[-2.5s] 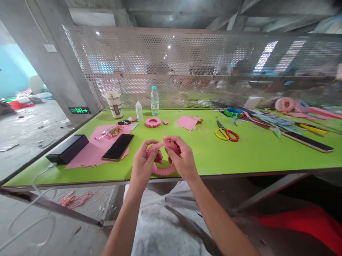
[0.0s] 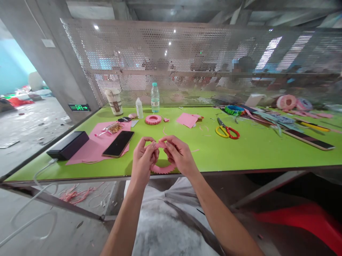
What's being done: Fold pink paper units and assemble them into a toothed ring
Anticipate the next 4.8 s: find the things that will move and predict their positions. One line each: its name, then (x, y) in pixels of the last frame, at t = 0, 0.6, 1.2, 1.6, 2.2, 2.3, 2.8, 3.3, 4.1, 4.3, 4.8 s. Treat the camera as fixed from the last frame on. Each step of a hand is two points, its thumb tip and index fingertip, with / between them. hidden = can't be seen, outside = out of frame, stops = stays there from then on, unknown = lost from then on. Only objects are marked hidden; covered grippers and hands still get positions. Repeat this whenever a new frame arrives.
left hand: (157, 142)/(155, 143) (160, 147)/(156, 143) (158, 145)/(154, 140) (160, 145)/(154, 140) (160, 145)/(156, 142) (159, 145)/(155, 142) (159, 145)/(154, 142) (161, 161)/(160, 158) (155, 150)/(155, 146) (156, 143)/(153, 143) (161, 147)/(154, 144)
right hand: (165, 143)/(160, 144) (166, 141)/(162, 142) (169, 140)/(163, 141) (167, 140)/(162, 141) (166, 142)/(162, 142) (167, 142)/(163, 141) (169, 140)/(164, 141) (175, 157)/(170, 157) (169, 151)/(165, 146) (164, 149)/(164, 141) (166, 148)/(163, 142)

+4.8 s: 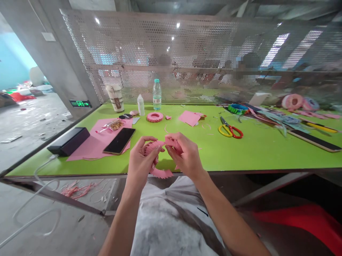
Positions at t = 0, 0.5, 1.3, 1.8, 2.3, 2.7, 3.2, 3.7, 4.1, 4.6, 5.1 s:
pink toothed paper ring: (162, 157) (161, 158) (161, 158) (160, 156) (160, 157) (159, 158) (159, 158) (159, 158) (160, 158) (159, 147) (165, 141)
left hand: (163, 145)/(156, 142) (164, 146)/(157, 144) (161, 145)/(155, 141) (160, 145)/(155, 139) (161, 145)/(155, 140) (161, 145)/(156, 141) (162, 146)/(157, 142) (161, 146)/(156, 142) (161, 145)/(156, 141) (160, 139)/(159, 133) (154, 133)/(159, 133)
right hand: (169, 146)/(165, 140) (166, 147)/(163, 143) (166, 146)/(158, 140) (165, 148)/(165, 142) (162, 147)/(163, 143) (165, 149)/(161, 142) (165, 148)/(160, 143) (163, 148)/(160, 143) (161, 149)/(160, 141) (179, 150)/(167, 148) (172, 142)/(170, 141)

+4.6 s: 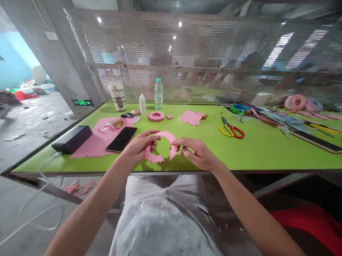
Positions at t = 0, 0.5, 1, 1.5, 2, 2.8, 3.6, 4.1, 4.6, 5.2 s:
pink toothed paper ring: (161, 146) (167, 140) (164, 148) (159, 153) (160, 152) (161, 151) (164, 150) (164, 151) (164, 152) (162, 152)
left hand: (162, 138)/(161, 133) (156, 132)/(161, 132) (156, 145)/(159, 145) (155, 153)/(153, 153) (155, 154)/(153, 153) (155, 150)/(156, 152) (159, 142)/(159, 137) stops
right hand: (181, 149)/(169, 148) (174, 141)/(172, 141) (169, 143)/(165, 141) (163, 153)/(163, 156) (163, 153)/(161, 155) (163, 149)/(159, 153) (168, 135)/(167, 137) (167, 136)/(166, 137) (166, 136)/(165, 138) (168, 133)/(163, 133)

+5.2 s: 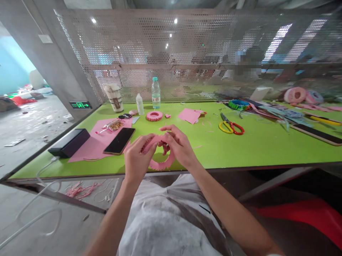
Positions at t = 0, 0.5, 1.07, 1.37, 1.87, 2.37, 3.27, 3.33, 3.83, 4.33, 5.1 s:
pink toothed paper ring: (159, 152) (157, 142) (156, 128) (158, 117) (162, 120) (163, 124) (162, 122) (162, 123) (163, 124) (162, 125) (158, 125)
left hand: (156, 143)/(155, 137) (147, 132)/(147, 135) (144, 115)/(146, 133) (145, 107)/(151, 117) (162, 121)/(158, 123) (163, 123)/(153, 124) (159, 116)/(160, 116) (160, 117)/(161, 116) (163, 117)/(162, 119) (164, 118)/(163, 121) (158, 119)/(156, 122)
right hand: (164, 133)/(160, 133) (167, 125)/(166, 127) (166, 114)/(166, 122) (164, 111)/(164, 117) (166, 118)/(167, 127) (169, 120)/(169, 127) (166, 116)/(165, 119) (165, 116)/(164, 119) (165, 119)/(162, 118) (164, 120)/(160, 121) (172, 120)/(163, 118)

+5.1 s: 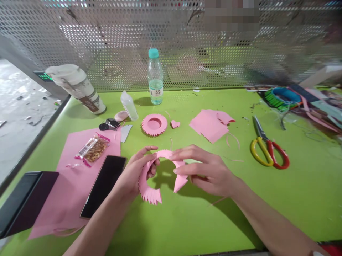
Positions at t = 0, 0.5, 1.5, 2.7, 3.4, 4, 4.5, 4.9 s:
pink toothed paper ring: (162, 174) (173, 160) (180, 197) (182, 200) (178, 184) (178, 183) (177, 185) (174, 179)
left hand: (161, 154)/(158, 149) (151, 150)/(160, 149) (170, 193)/(172, 191) (173, 199)/(177, 199) (174, 167)/(170, 158) (174, 170)/(173, 162) (173, 170)/(173, 163) (169, 164)/(166, 150)
right hand: (186, 171)/(173, 177) (189, 154)/(186, 159) (190, 203)/(188, 215) (186, 203)/(185, 213) (182, 162)/(181, 164) (179, 162)/(180, 166) (177, 163)/(178, 166) (181, 158)/(181, 162)

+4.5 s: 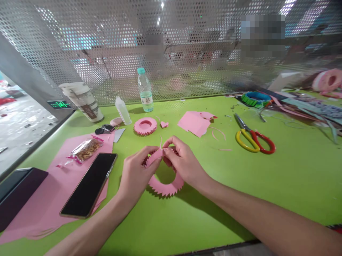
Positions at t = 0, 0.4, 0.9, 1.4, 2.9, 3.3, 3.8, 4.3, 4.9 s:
pink toothed paper ring: (165, 171) (160, 163) (158, 165) (157, 167) (147, 163) (156, 150) (157, 162) stops
left hand: (160, 157)/(160, 152) (152, 144)/(153, 138) (155, 146)/(154, 142) (157, 149)/(158, 146) (149, 146)/(150, 143) (136, 134)/(150, 136) (154, 146)/(152, 144) (155, 148)/(153, 145) (156, 145)/(155, 146)
right hand: (162, 149)/(164, 152) (165, 141)/(165, 146) (165, 141)/(164, 150) (163, 146)/(170, 159) (161, 150)/(150, 149) (159, 145)/(169, 157) (159, 150)/(155, 144) (159, 151)/(157, 147) (161, 154)/(160, 149)

